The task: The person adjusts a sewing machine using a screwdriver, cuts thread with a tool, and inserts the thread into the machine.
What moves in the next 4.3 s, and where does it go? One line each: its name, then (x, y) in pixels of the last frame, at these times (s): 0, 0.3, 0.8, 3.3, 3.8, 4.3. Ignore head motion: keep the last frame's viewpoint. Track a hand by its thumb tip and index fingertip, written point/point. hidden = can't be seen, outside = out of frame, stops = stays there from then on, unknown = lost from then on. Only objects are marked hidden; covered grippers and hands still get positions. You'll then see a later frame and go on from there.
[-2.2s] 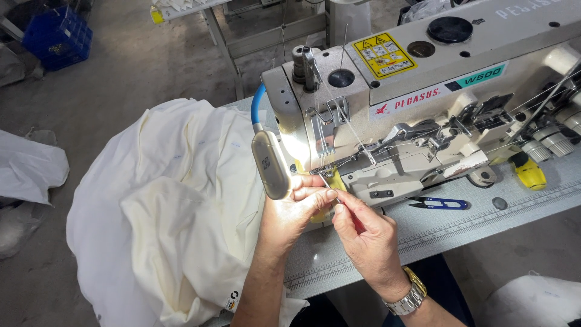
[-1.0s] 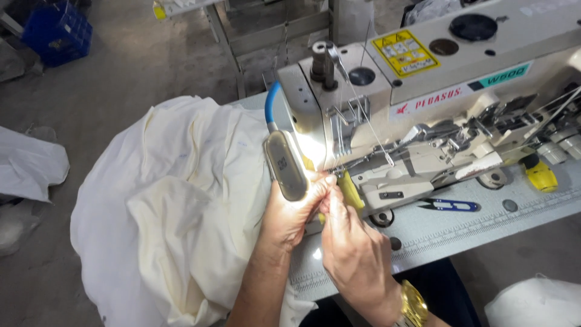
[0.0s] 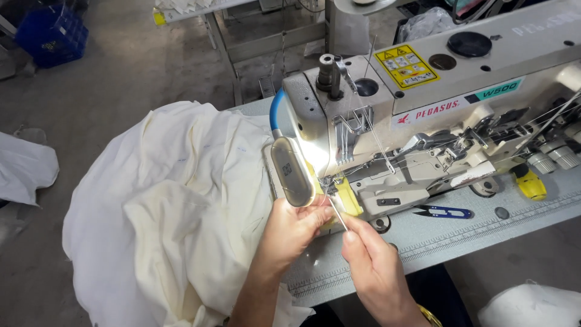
red-handled screwdriver: (343, 223) (401, 238) (397, 197) hidden (579, 125) hidden
left hand: (334, 209)/(334, 211) (334, 230)/(348, 222) (321, 191)/(319, 182) unknown
right hand: (350, 236)/(335, 221) (391, 245)/(391, 240) (374, 205)/(361, 208) (561, 137)/(554, 138) (566, 137)/outside (564, 203)/(547, 206)

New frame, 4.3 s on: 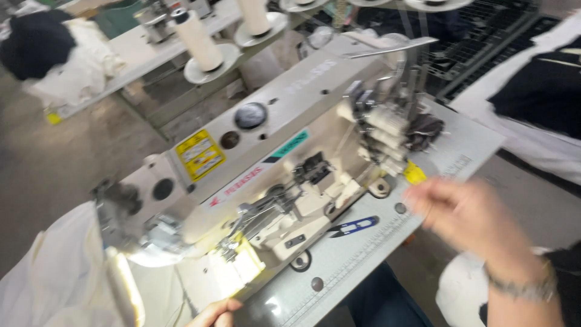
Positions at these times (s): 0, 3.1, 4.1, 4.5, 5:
blue thread snips: (354, 226) (354, 226) (358, 252) (264, 321) (277, 282)
metal tweezers: hidden (330, 305) (388, 257) (283, 297) (309, 289)
white sewing thread: hidden outside (231, 275) (235, 276) (224, 277)
right hand: (405, 201)/(400, 205) outside (364, 260)/(357, 267) (263, 302)/outside (283, 286)/(275, 301)

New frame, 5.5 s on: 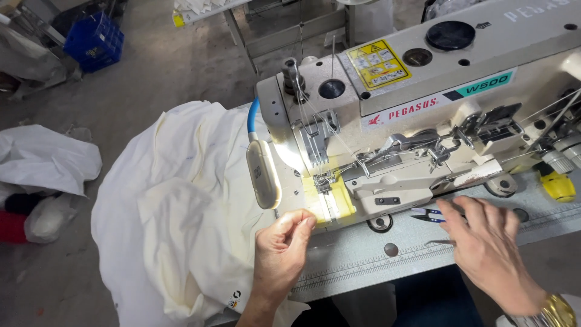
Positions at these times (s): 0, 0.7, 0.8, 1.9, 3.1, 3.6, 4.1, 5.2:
metal tweezers: (447, 243) (366, 230) (364, 239) (375, 245) (344, 235) (347, 232) (366, 227) (357, 221)
white sewing thread: (320, 211) (313, 196) (315, 195) (308, 195) (293, 192) (299, 192) (321, 191) (327, 185)
left hand: (312, 221)/(319, 226) (308, 197)/(311, 203) (309, 199)/(315, 201) (303, 192)/(307, 192) (297, 194)/(302, 190) (289, 202)/(297, 188) (236, 186)/(237, 175) (313, 182)/(304, 190)
right hand: (461, 233)/(442, 205) (363, 248)/(345, 222) (358, 255)/(347, 216) (343, 237)/(354, 231) (313, 219)/(314, 206) (319, 219)/(322, 206) (339, 213)/(340, 202) (337, 201)/(340, 195)

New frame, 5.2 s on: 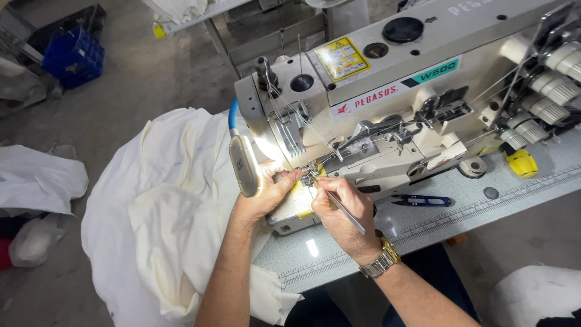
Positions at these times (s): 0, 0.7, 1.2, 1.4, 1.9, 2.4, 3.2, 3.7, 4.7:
left hand: (299, 176)/(291, 185) (303, 178)/(300, 181) (301, 177)/(300, 177) (300, 176)/(299, 177) (299, 178)/(301, 176) (304, 178)/(305, 175) (300, 179)/(302, 176) stops

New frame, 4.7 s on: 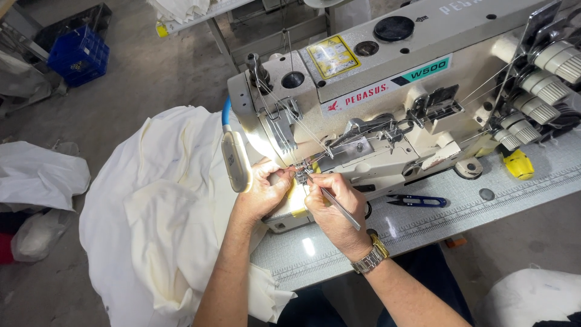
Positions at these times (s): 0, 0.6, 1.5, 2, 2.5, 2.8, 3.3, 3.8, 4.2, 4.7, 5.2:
metal tweezers: (336, 203) (336, 204) (333, 202) (329, 198) (328, 198) (328, 197) (327, 197) (325, 198) (323, 200) (326, 198) (328, 200)
white sewing thread: (307, 174) (306, 174) (304, 172) stops
left hand: (292, 174)/(293, 172) (291, 174)/(293, 174) (288, 172)/(281, 181) (289, 173)/(269, 183) (288, 177)/(267, 178) (292, 174)/(268, 183) (284, 172)/(268, 178) (288, 173)/(269, 178) (281, 180)/(268, 178) (290, 176)/(315, 160) (293, 163)/(284, 172)
right hand: (315, 185)/(315, 181) (314, 185)/(315, 182) (310, 185)/(312, 178) (308, 182)/(309, 177) (305, 180)/(306, 176) (305, 179)/(307, 176) (305, 180)/(307, 174) (304, 180)/(305, 175) (305, 183)/(306, 174) (308, 179)/(305, 171) (310, 180)/(308, 172)

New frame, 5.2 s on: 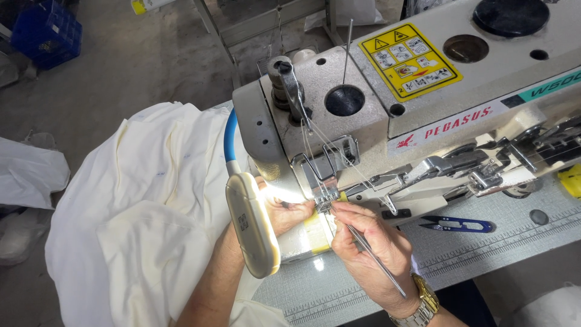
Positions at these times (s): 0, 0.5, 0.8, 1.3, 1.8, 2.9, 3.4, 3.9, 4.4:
metal tweezers: (369, 251) (375, 253) (369, 254) (372, 252) (370, 250) (364, 246) (366, 248) (372, 251) (378, 260)
left hand: (314, 192)/(303, 203) (301, 202)/(291, 209) (306, 201)/(282, 211) (311, 199)/(281, 209) (307, 195)/(278, 207) (297, 183)/(280, 185) (293, 200)/(288, 199) (301, 201)/(289, 207) (312, 202)/(302, 216)

